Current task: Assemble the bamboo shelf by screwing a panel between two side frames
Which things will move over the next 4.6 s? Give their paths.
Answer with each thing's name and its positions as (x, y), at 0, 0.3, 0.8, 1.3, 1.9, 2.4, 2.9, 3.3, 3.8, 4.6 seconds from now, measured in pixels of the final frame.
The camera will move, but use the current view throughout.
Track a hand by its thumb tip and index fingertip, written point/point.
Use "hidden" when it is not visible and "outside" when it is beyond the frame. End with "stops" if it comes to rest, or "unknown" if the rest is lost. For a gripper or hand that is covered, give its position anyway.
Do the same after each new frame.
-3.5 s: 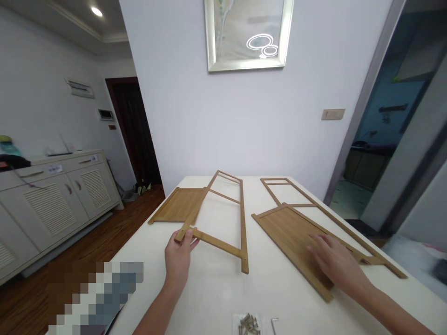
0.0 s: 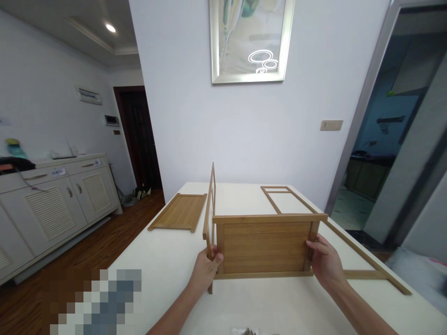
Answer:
left hand: (223, 253)/(220, 255) (231, 260)/(227, 253) (233, 264)/(227, 254) (232, 267)/(227, 256) (232, 268)/(228, 254) (228, 269)/(226, 257) (230, 269)/(226, 258) (228, 269)/(227, 258) (229, 268)/(228, 256) (224, 261)/(223, 256)
right hand: (306, 241)/(306, 231) (307, 243)/(306, 232) (309, 245)/(307, 235) (307, 246)/(306, 240) (307, 273)/(302, 254) (317, 278)/(305, 257) (348, 283)/(341, 277) (324, 274)/(312, 255) (303, 270)/(306, 261) (306, 274)/(306, 264)

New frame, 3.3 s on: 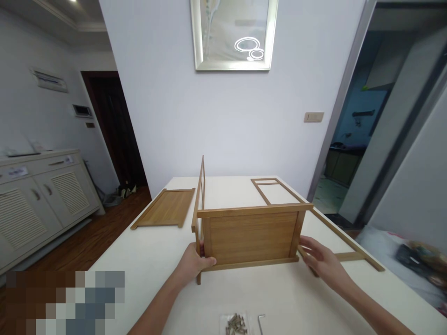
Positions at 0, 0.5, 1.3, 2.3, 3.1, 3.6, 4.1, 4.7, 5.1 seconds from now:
bamboo shelf panel: (251, 236) (254, 237) (257, 238) (260, 243) stops
left hand: (216, 260)/(215, 249) (217, 259)/(216, 247) (211, 253)/(211, 247) (215, 268)/(214, 257) (219, 266)/(216, 251) (214, 253)/(211, 237) (217, 246)/(206, 240) (220, 247)/(211, 239) (219, 249)/(209, 241)
right hand: (305, 255)/(295, 239) (287, 253)/(290, 244) (290, 256)/(290, 247) stops

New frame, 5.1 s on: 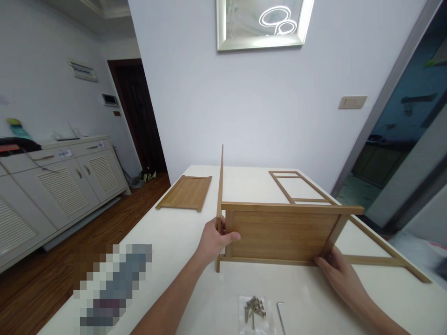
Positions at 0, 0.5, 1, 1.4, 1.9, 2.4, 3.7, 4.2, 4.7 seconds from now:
left hand: (242, 236)/(231, 227) (238, 242)/(230, 233) (236, 240)/(228, 236) (236, 241)/(228, 238) (235, 240)/(228, 237) (234, 242)/(229, 237) (236, 252)/(231, 240) (232, 257)/(223, 244) (231, 257)/(221, 246)
right hand: (318, 253)/(316, 244) (317, 254)/(316, 248) (318, 255)/(318, 250) (317, 255)/(318, 251) (318, 256)/(321, 255) (318, 255)/(319, 253) (317, 256)/(316, 249) stops

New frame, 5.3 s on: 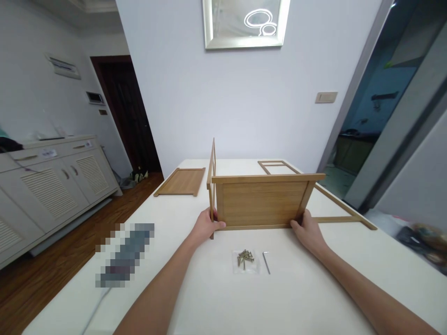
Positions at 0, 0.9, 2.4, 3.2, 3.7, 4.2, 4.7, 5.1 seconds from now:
bamboo side frame: (212, 179) (212, 178) (211, 176) (210, 187) (213, 188) (215, 189) (218, 188) (221, 185)
bamboo shelf panel: (261, 202) (261, 203) (316, 195) (313, 199) (311, 201) stops
left hand: (224, 224)/(217, 217) (225, 224)/(219, 216) (216, 206)/(215, 214) (225, 210)/(223, 217) (227, 212)/(226, 220) (232, 215)/(231, 222) stops
right hand: (293, 220)/(296, 214) (292, 215)/(294, 213) (330, 208)/(335, 212) unknown

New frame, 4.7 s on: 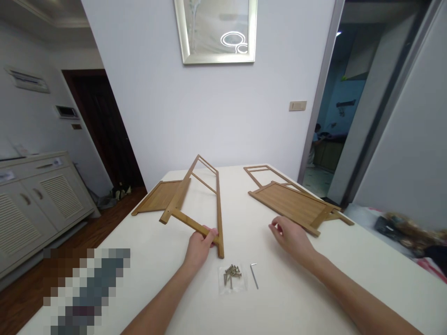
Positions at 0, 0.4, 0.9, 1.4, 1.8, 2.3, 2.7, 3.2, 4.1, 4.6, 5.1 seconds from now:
bamboo side frame: (200, 199) (203, 196) (212, 194) (209, 193) (213, 193) (222, 193) (219, 193) stops
left hand: (217, 227)/(217, 235) (213, 227)/(213, 236) (220, 229)/(217, 237) (220, 227)/(217, 235) (225, 234)/(223, 233) (223, 230)/(225, 230) (223, 231)/(225, 231) (221, 232)/(223, 226) (231, 263)/(230, 267) (229, 262)/(235, 265) (222, 236)/(224, 238)
right hand: (275, 224)/(275, 228) (231, 247)/(227, 245) (231, 235)/(225, 235) (229, 237)/(223, 235) (224, 242)/(216, 239) (221, 242)/(215, 239) (221, 242)/(217, 241) (220, 242)/(216, 241) (220, 241)/(218, 243) stops

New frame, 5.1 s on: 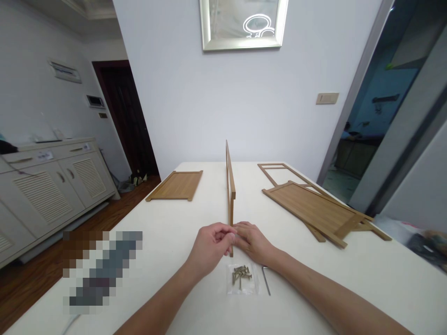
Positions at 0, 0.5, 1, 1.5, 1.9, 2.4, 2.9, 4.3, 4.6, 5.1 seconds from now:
bamboo side frame: (230, 187) (230, 187) (230, 186) (230, 185) (229, 182) (231, 183) (230, 183) (218, 184) stops
metal screw: (230, 233) (220, 193) (227, 187) (231, 185) (234, 186) (240, 185) (237, 186) hidden hidden hidden
left hand: (234, 233)/(237, 235) (219, 192)/(219, 190) (226, 184)/(225, 183) (229, 186)/(232, 182) (234, 202)/(226, 179) (237, 212)/(231, 187) (233, 214)/(228, 188) (220, 205)/(211, 186) stops
right hand: (231, 237)/(231, 241) (231, 238)/(228, 238) (231, 238)/(227, 236) (231, 238)/(227, 236) (231, 239)/(228, 237) (231, 237)/(226, 237) (231, 238)/(226, 236) (323, 216)/(339, 224) (327, 219)/(343, 224) (335, 216)/(340, 218)

